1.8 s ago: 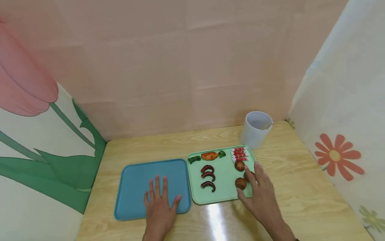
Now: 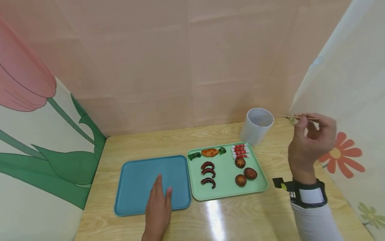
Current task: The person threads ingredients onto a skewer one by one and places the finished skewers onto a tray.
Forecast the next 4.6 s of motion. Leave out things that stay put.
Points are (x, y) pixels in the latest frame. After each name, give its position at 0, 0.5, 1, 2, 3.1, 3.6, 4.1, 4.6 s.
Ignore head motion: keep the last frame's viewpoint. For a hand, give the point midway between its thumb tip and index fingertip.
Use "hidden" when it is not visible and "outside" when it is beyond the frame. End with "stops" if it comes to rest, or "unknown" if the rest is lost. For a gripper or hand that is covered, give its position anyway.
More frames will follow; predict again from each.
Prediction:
wooden skewer: (298, 117) (246, 144) (203, 171) (176, 172) (191, 176) stops
curved dark red toy sausage: (209, 181) (209, 181) (209, 181) (205, 180) (211, 150) stops
left hand: (175, 181) (191, 176) (199, 183) (185, 190) (190, 192) stops
right hand: (315, 116) (263, 142) (225, 163) (216, 177) (220, 151) stops

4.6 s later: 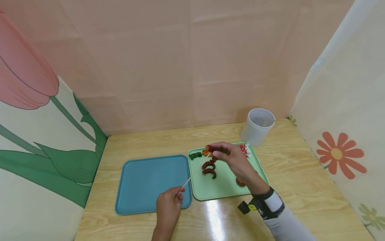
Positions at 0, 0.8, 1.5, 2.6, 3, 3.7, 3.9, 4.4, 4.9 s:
wooden skewer: (193, 175) (195, 174) (197, 165) (188, 164) (187, 164) (191, 166) (193, 168) stops
curved dark red toy sausage: (211, 149) (209, 150) (191, 172) (185, 171) (185, 171) (188, 172) (190, 173) stops
curved dark red toy sausage: (209, 171) (209, 171) hidden (208, 171) (207, 171) (210, 146) (213, 141) (212, 141) (210, 146)
left hand: (192, 191) (197, 189) (198, 183) (189, 185) (188, 186) (190, 186) stops
right hand: (221, 150) (218, 152) (203, 174) (216, 169) (216, 169) (219, 147) (223, 141) (221, 142) (218, 146)

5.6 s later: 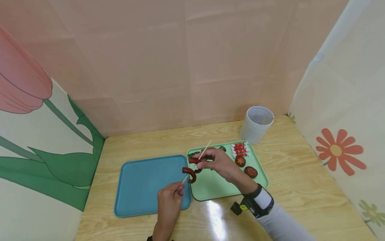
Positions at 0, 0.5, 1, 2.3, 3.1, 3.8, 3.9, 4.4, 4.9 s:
wooden skewer: (193, 168) (189, 167) (188, 167) (191, 168) (192, 166) (163, 166) (150, 168) (135, 183) (133, 183)
curved dark red toy sausage: (191, 172) (185, 173) (185, 173) (188, 173) (188, 172) (162, 171) (149, 172) (135, 183) (133, 183)
curved dark red toy sausage: (196, 162) (192, 162) (191, 162) (194, 163) (195, 162) (165, 160) (152, 162) (137, 175) (135, 174)
curved dark red toy sausage: (205, 164) (205, 164) (205, 164) (208, 139) (204, 149) (169, 150) (155, 152) (138, 166) (137, 166)
left hand: (191, 186) (188, 187) (188, 188) (190, 188) (190, 186) (167, 189) (157, 191) (144, 201) (140, 200)
right hand: (206, 163) (215, 164) (214, 164) (217, 141) (213, 151) (209, 151) (213, 151) (225, 154) (227, 156)

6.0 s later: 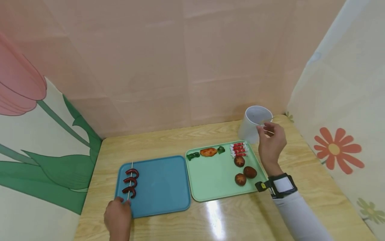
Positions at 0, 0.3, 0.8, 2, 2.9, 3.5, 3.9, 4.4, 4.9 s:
wooden skewer: hidden (264, 124) (267, 120) (210, 168) (195, 166) (186, 167) (186, 167) (197, 167) (198, 168)
brown toy mushroom cap: (241, 179) (241, 179) (241, 179) (241, 179) (241, 179) (239, 178) (238, 180) (225, 151) (224, 145)
left hand: (135, 202) (140, 201) (148, 193) (198, 181) (190, 185) (186, 182) (187, 183) (191, 185) (192, 184)
right hand: (272, 125) (275, 121) (287, 117) (235, 160) (237, 162) (250, 179) (245, 181) (234, 152) (233, 143)

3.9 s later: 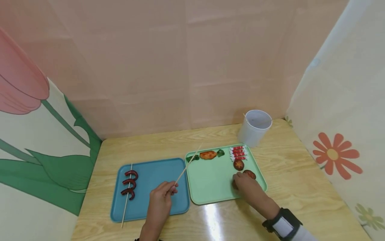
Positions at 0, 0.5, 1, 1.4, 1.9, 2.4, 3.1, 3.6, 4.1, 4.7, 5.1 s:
wooden skewer: (185, 169) (197, 169) (198, 170) (196, 172) (199, 168) (201, 169) (190, 169) (189, 168) (188, 168) (195, 170) (199, 172)
brown toy mushroom cap: (237, 183) (224, 154) (224, 147) (220, 150) (203, 165) (192, 176) (181, 177) (180, 178) (179, 178) (184, 181) (187, 182)
brown toy mushroom cap: (250, 175) (250, 175) (250, 175) (250, 175) (250, 175) (250, 175) (248, 174) (247, 174) (247, 174) (237, 150) (229, 148)
left hand: (186, 185) (190, 187) (191, 186) (192, 185) (193, 184) (195, 185) (184, 186) (182, 187) (182, 186) (185, 189) (187, 190)
right hand: (244, 185) (233, 154) (233, 146) (229, 149) (214, 164) (202, 178) (237, 171) (257, 176) (257, 174) (244, 150) (240, 145)

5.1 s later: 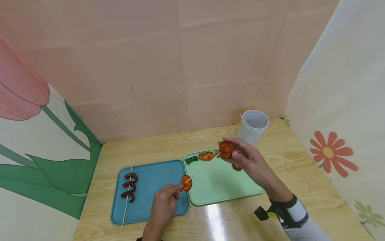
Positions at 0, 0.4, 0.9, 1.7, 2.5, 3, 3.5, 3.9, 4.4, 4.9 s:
brown toy mushroom cap: (186, 183) (185, 182) (184, 182) (184, 180) (181, 181) (189, 178) (191, 177) (190, 176) (187, 176) (183, 178)
brown toy mushroom cap: (226, 149) (222, 155) (220, 156) (217, 154) (215, 158) (219, 150) (203, 165) (202, 165) (197, 167) (193, 170)
right hand: (238, 146) (233, 150) (231, 150) (227, 152) (223, 157) (227, 149) (212, 163) (208, 165) (204, 167) (225, 168)

